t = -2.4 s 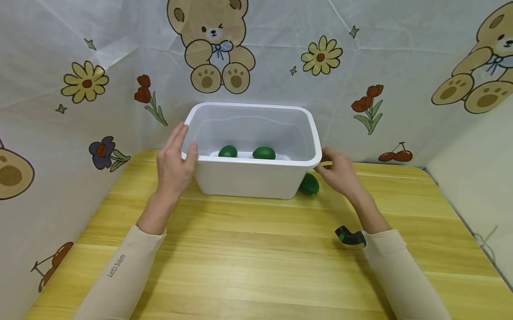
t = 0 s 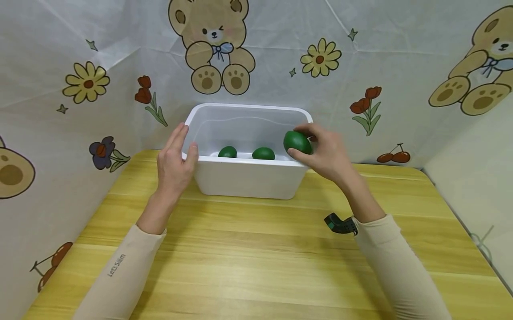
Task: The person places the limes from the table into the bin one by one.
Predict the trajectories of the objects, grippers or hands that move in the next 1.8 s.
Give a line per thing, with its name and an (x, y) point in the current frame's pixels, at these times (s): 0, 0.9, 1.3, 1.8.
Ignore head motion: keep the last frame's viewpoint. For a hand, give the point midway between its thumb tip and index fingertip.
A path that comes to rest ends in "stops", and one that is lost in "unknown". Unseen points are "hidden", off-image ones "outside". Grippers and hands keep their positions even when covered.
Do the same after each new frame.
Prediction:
right hand: (296, 142) (325, 133) (333, 137) (337, 137)

